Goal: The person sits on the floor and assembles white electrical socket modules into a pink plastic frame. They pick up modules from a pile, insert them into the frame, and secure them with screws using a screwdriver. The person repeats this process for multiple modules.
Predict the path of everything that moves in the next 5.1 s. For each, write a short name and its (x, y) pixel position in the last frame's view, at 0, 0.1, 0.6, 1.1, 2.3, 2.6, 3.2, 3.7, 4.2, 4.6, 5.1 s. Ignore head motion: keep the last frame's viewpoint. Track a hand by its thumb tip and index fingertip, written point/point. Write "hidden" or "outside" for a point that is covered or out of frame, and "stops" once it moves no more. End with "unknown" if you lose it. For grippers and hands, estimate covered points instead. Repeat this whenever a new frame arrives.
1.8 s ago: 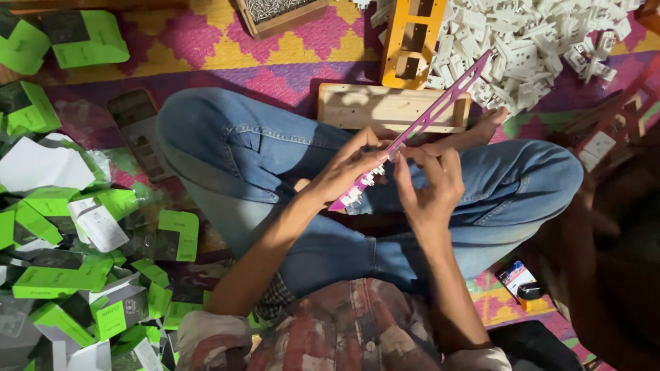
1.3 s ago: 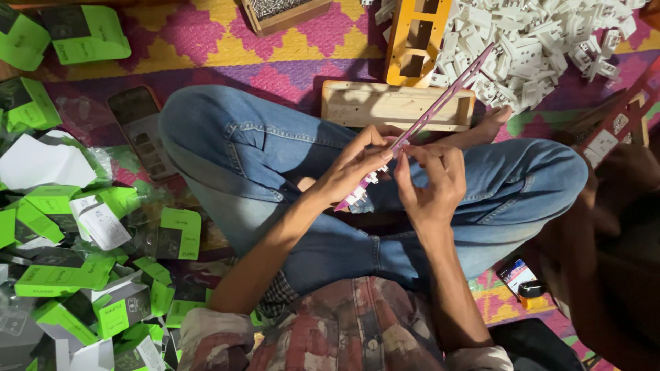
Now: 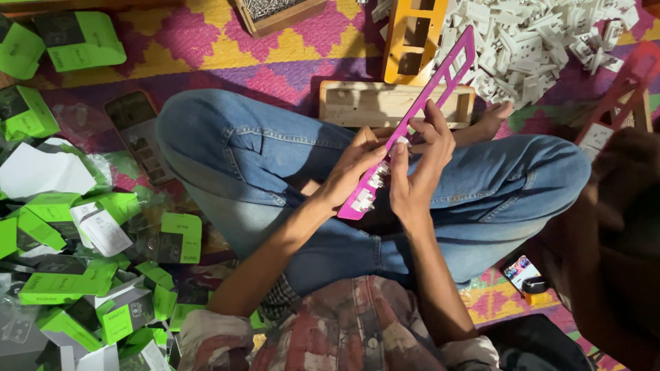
left hand: (382, 150)/(393, 131) (384, 153)/(392, 139) (381, 147)/(387, 139) (378, 148)/(387, 137) (378, 150)/(380, 146) (377, 149)/(386, 138) (378, 151)/(383, 144) (379, 152)/(387, 141) (377, 152)/(383, 144) (380, 153)/(384, 146) (378, 151)/(377, 150)
right hand: (400, 141)/(416, 123) (403, 136)/(417, 124) (398, 140)/(410, 130) (395, 144)/(403, 141) (393, 146)/(406, 142) (394, 145)/(408, 139) (394, 147)/(403, 142) stops

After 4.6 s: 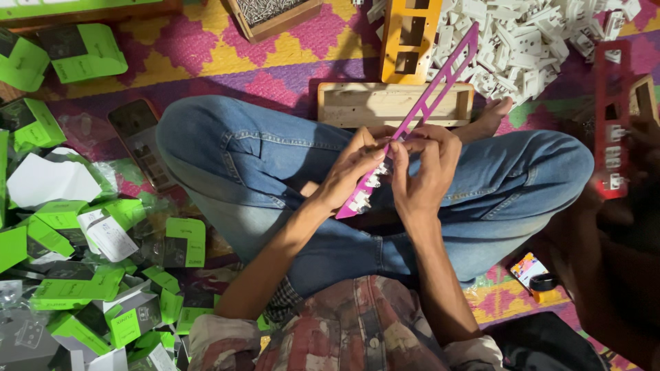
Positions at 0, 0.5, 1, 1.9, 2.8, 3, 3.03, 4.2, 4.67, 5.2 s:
pink plastic switchboard frame: (408, 122) (407, 118) (409, 117) (407, 121) (406, 120) (404, 120) (404, 119) (400, 119) (399, 119) (439, 138)
left hand: (379, 153)/(384, 145) (377, 151)/(377, 150) (379, 150)/(382, 145) (380, 153)/(382, 149) (382, 155)/(379, 151) (381, 154)/(379, 151) (381, 155)/(379, 152) (375, 150)/(377, 145) (373, 147)/(377, 144) (397, 190)/(394, 137)
right hand: (395, 143)/(409, 144) (394, 149)/(404, 143) (397, 141)/(418, 129) (406, 130)/(426, 102) (403, 131)/(424, 103) (399, 134)/(423, 100) (400, 133)/(424, 100) (391, 137)/(415, 99) (387, 139)/(411, 101) (448, 144)/(465, 124)

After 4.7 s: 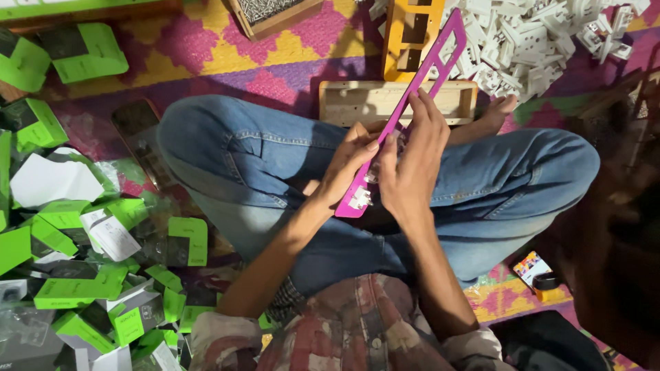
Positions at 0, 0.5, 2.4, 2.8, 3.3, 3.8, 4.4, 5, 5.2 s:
pink plastic switchboard frame: (401, 115) (441, 135) (409, 164) (408, 167) (409, 167) (411, 165) (406, 165) stops
left hand: (374, 144)/(378, 141) (398, 188)/(396, 134) (383, 192)/(400, 136) (383, 193)/(399, 138) (389, 196)/(400, 138) (390, 194)/(398, 139) (387, 193)/(396, 135) (388, 194)/(401, 135) (386, 188)/(408, 149)
right hand: (388, 136)/(414, 98) (450, 141)/(467, 121) (497, 0)/outside (496, 25)/(526, 2) (446, 21)/outside outside (430, 168)/(422, 149) (428, 163)/(442, 143) (455, 152)/(469, 148)

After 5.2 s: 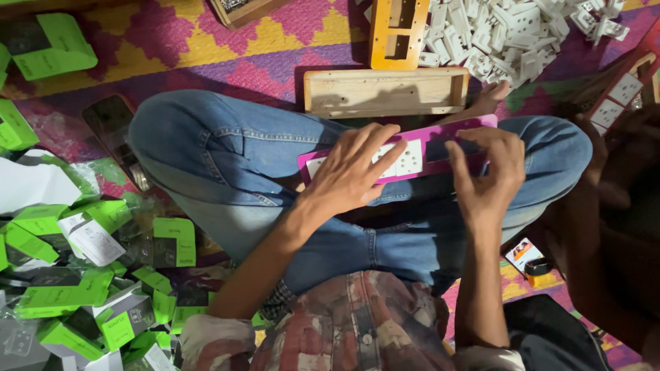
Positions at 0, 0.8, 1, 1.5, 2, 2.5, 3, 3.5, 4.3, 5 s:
pink plastic switchboard frame: (398, 156) (397, 156) (408, 159) (409, 166) (410, 165) (404, 172) (407, 163) stops
white socket module: (408, 157) hidden hidden hidden hidden (418, 169) stops
left hand: (379, 183)/(401, 142) (382, 179)/(403, 155) (396, 188)/(413, 156) (394, 191)/(422, 164) (397, 193)/(414, 165) (392, 188)/(413, 165) (402, 196)/(414, 145) (405, 177)/(406, 165) (389, 185)/(395, 178) (399, 194)/(410, 144)
right hand: (449, 144)/(464, 140) (298, 44)/(302, 26) outside outside outside outside (483, 146)/(490, 139) (414, 179)/(422, 172) (413, 177)/(405, 167) (430, 166)/(435, 163)

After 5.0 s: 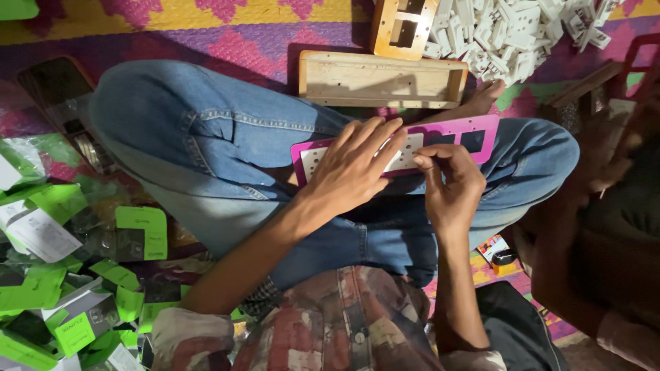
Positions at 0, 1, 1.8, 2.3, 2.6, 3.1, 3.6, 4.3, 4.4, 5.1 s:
pink plastic switchboard frame: (396, 151) (395, 151) (383, 158) (395, 152) (399, 145) (413, 145) (204, 34) (194, 20) (185, 13) (183, 16)
white socket module: (409, 151) (406, 154) (407, 158) (408, 152) (413, 146) (418, 146) (201, 25) (191, 23) (183, 18) (183, 23)
left hand: (386, 183)/(403, 130) (384, 181)/(400, 128) (382, 187)/(408, 138) (380, 177)/(411, 135) (388, 178)/(410, 129) (392, 180)/(413, 129) (191, 70)/(227, 26) (178, 70)/(214, 16) (169, 69)/(215, 16) (170, 70)/(210, 16)
right hand: (420, 155)/(426, 152) (415, 145)/(415, 137) (413, 142)/(433, 127) (471, 135)/(487, 134) (510, 136)/(519, 147) (531, 140)/(534, 147) (437, 118)/(443, 117) outside unknown

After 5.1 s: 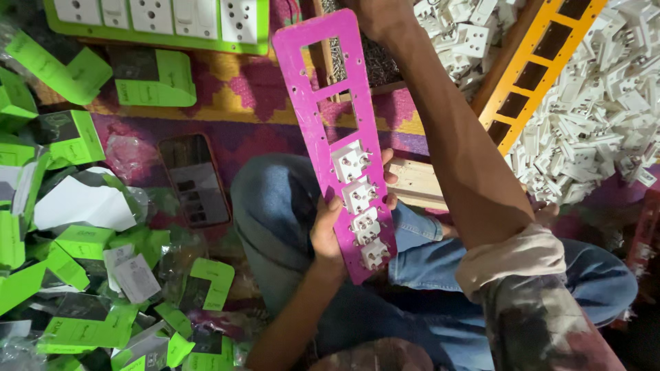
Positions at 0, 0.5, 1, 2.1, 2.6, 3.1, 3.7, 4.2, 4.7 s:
pink plastic switchboard frame: (343, 150) (384, 161) (463, 215) (446, 222) (455, 220) (454, 219) (456, 218) (455, 216) (448, 212)
white socket module: (350, 162) (386, 165) (466, 211) (455, 212) (459, 212) (457, 212) (458, 213) (457, 210) (450, 206)
left hand: (337, 199)/(364, 153) (365, 196)/(396, 158) (445, 216)/(472, 223) (434, 216)/(455, 223) (437, 217)/(462, 223) (436, 218)/(461, 220) (436, 220)/(462, 220) (433, 216)/(461, 222) (426, 216)/(452, 214)

